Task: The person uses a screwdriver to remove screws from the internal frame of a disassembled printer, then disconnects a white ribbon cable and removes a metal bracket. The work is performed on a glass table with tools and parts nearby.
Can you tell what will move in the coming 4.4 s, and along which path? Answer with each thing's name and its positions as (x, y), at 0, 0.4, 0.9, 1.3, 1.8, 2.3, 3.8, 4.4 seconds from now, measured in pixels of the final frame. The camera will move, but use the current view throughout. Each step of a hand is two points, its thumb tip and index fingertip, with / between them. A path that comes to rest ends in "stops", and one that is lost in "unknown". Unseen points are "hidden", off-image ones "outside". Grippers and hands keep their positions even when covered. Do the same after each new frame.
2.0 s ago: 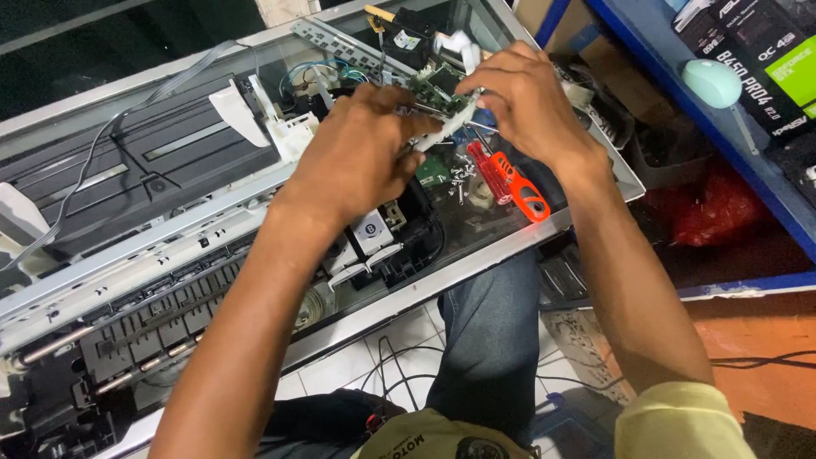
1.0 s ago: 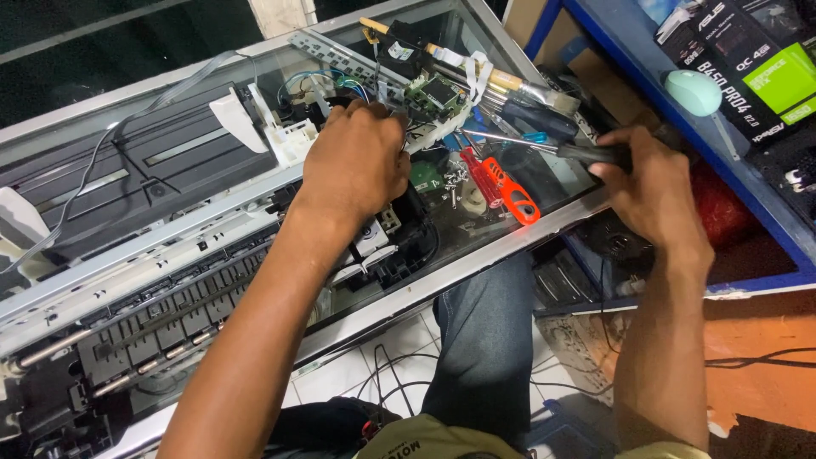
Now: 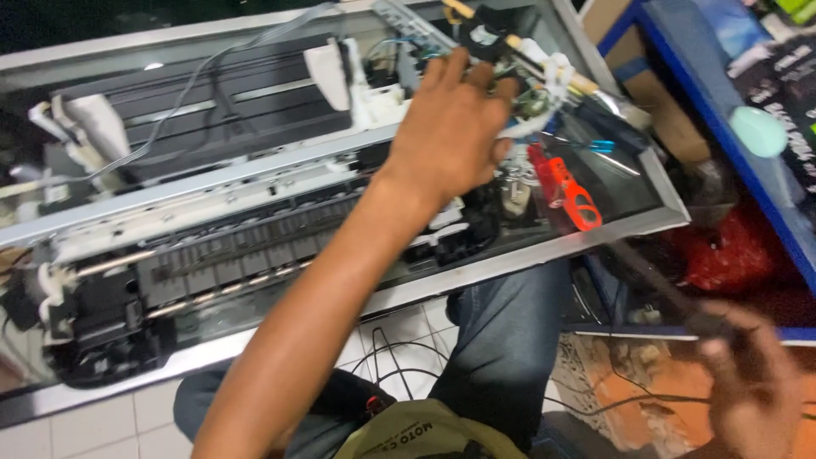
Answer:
long screwdriver with black and yellow handle: (669, 293) (443, 330) (336, 358) (330, 349) (337, 339) (329, 341) (340, 335) (354, 337)
left hand: (504, 146)/(505, 92) (330, 202)/(345, 197) (294, 229)/(292, 271) (319, 221)/(297, 232) (293, 209)/(284, 225) (286, 206)/(269, 208) (223, 218)/(251, 151) (246, 221)/(238, 161)
right hand: (706, 338)/(712, 311) (477, 403)/(446, 394) (345, 455)/(330, 438) (333, 455)/(326, 438) (363, 391)/(330, 424) (349, 437)/(329, 434) (344, 364)/(341, 404) (364, 385)/(332, 393)

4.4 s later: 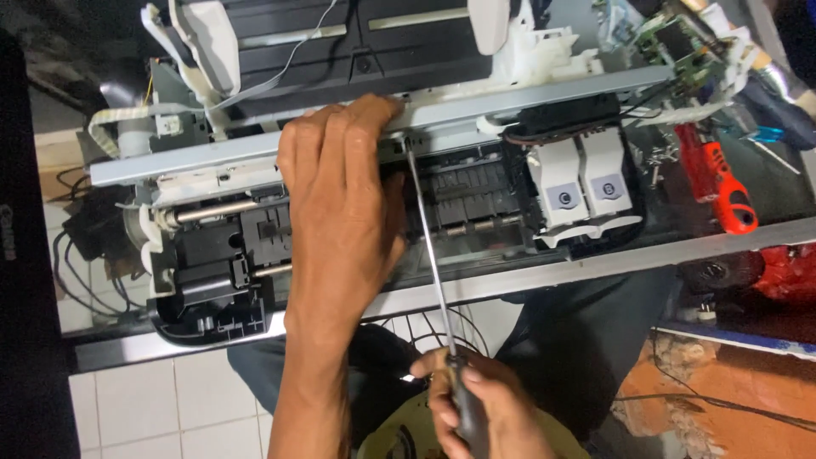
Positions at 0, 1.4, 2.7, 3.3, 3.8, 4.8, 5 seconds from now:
long screwdriver with black and yellow handle: (446, 319) (427, 335) (422, 335) (434, 328) (439, 325) (443, 324) (448, 325)
left hand: (372, 183)/(392, 109) (429, 284)/(442, 295) (410, 158)/(422, 191) (420, 147)/(408, 198) (425, 166)/(407, 187) (416, 158)/(417, 195) (427, 164)/(415, 184)
right hand: (460, 373)/(417, 374) (459, 451)/(425, 407) (454, 423)/(405, 403) (469, 425)/(417, 376) (466, 414)/(434, 377) (465, 378)/(426, 362) (471, 378)/(432, 365)

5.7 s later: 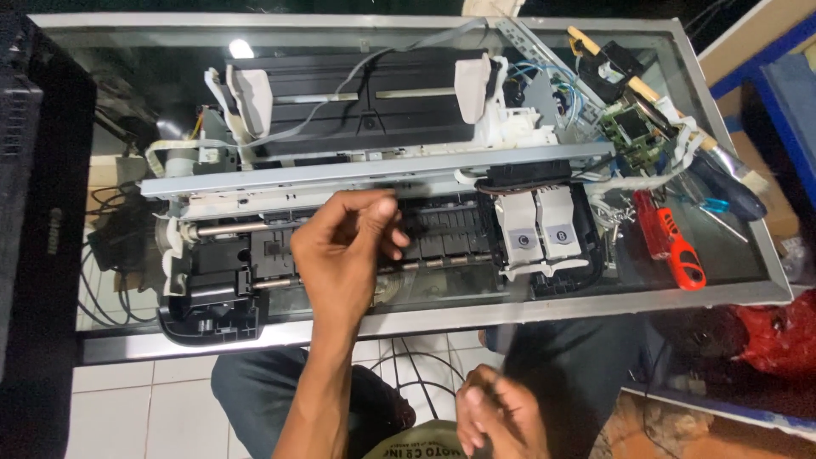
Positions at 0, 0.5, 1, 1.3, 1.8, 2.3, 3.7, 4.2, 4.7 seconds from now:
long screwdriver with black and yellow handle: (548, 359) (670, 367) (720, 332) (669, 255) (667, 254) (668, 281) (262, 351) stops
small silver screw: (483, 273) (556, 346) (597, 289) (614, 267) (605, 265) hidden hidden hidden hidden
left hand: (390, 203)/(394, 202) (559, 343)/(553, 322) (576, 358)/(576, 322) (556, 361)/(559, 335) (537, 364)/(542, 341) (409, 327)/(412, 303) (210, 244)/(229, 241) (234, 239)/(239, 245) (242, 240)/(232, 258)
right hand: (468, 395)/(466, 416) (544, 356)/(563, 351) (631, 294)/(638, 293) (619, 272)/(626, 272) (611, 267)/(620, 269) (612, 301)/(614, 295) (257, 378)/(238, 406) (246, 372)/(225, 398) (246, 373)/(227, 402)

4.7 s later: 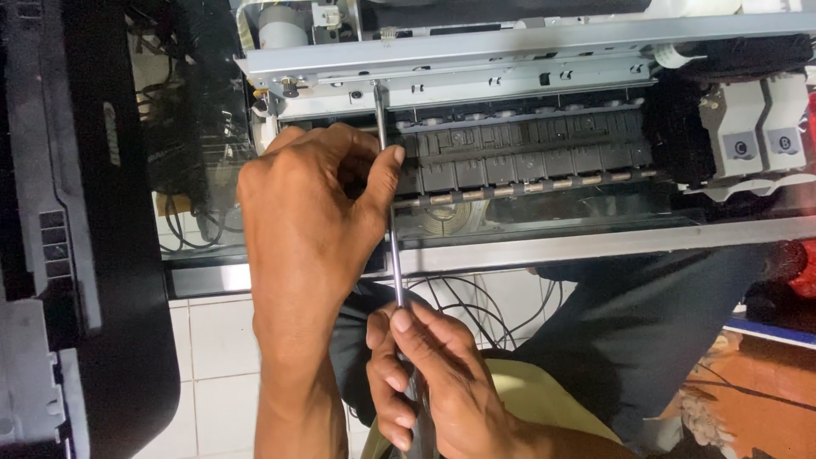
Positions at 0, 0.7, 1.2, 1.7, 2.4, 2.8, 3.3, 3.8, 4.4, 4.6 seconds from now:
long screwdriver with black and yellow handle: (398, 283) (389, 283) (392, 294) (405, 299) (394, 303) (402, 300) (394, 300) (416, 292) (420, 290) (399, 283)
left hand: (394, 146)/(377, 172) (387, 135)/(373, 162) (386, 133)/(375, 166) (387, 139)/(375, 186) (320, 112)/(363, 24) (331, 132)/(365, 30) (320, 150)/(366, 35) (302, 142)/(356, 21) (306, 131)/(360, 35) (295, 167)/(357, 45)
right hand: (395, 312)/(371, 343) (392, 328)/(356, 344) (434, 453)/(381, 437) (390, 456)/(411, 422) (404, 353)/(383, 395) (411, 346)/(403, 412) (416, 344)/(356, 394) (427, 297)/(427, 348) (425, 285)/(428, 350) (389, 295)/(393, 347)

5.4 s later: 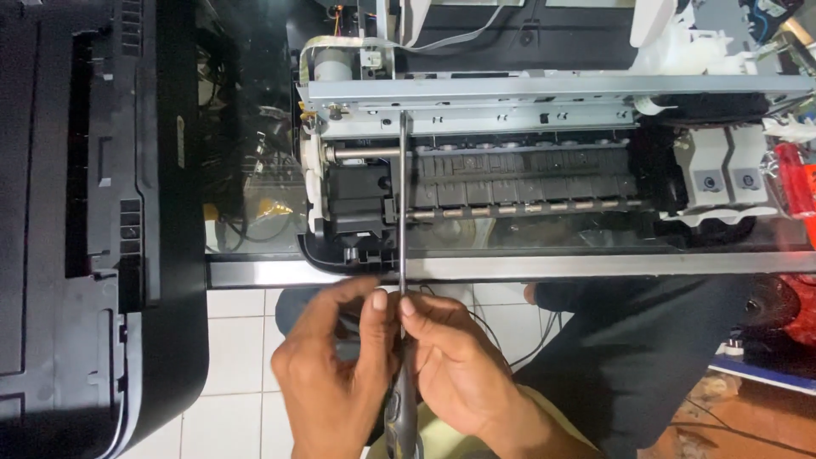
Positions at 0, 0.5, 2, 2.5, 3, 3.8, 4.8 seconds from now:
long screwdriver with black and yellow handle: (403, 293) (407, 299) (408, 296) (410, 301) (411, 304) (411, 302) (436, 299)
left hand: (376, 300)/(373, 287) (422, 165)/(380, 177) (422, 178)/(401, 178) (408, 175)/(401, 203) (416, 171)/(406, 194) (412, 172)/(408, 204) (422, 165)/(407, 213)
right hand: (399, 308)/(387, 309) (400, 319)/(387, 328) (410, 317)/(403, 305) (419, 318)/(398, 309) (407, 314)/(399, 295) (414, 316)/(406, 314) (435, 300)/(426, 305)

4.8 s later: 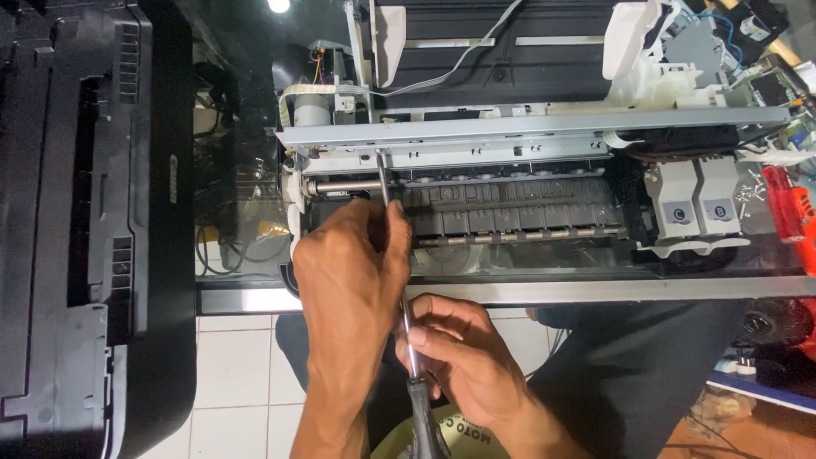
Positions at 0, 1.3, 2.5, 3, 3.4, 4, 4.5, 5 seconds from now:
long screwdriver with black and yellow handle: (409, 331) (412, 326) (757, 354) outside outside (802, 240) outside outside
small silver screw: (380, 154) (415, 154) hidden outside outside (776, 235) hidden hidden
left hand: (394, 204)/(381, 249) (415, 191)/(397, 221) (764, 211)/(773, 216) outside outside outside/(805, 314) outside outside
right hand: (410, 332)/(403, 335) (401, 335)/(421, 337) (774, 396)/(734, 389) outside outside (785, 240)/(790, 234) outside outside

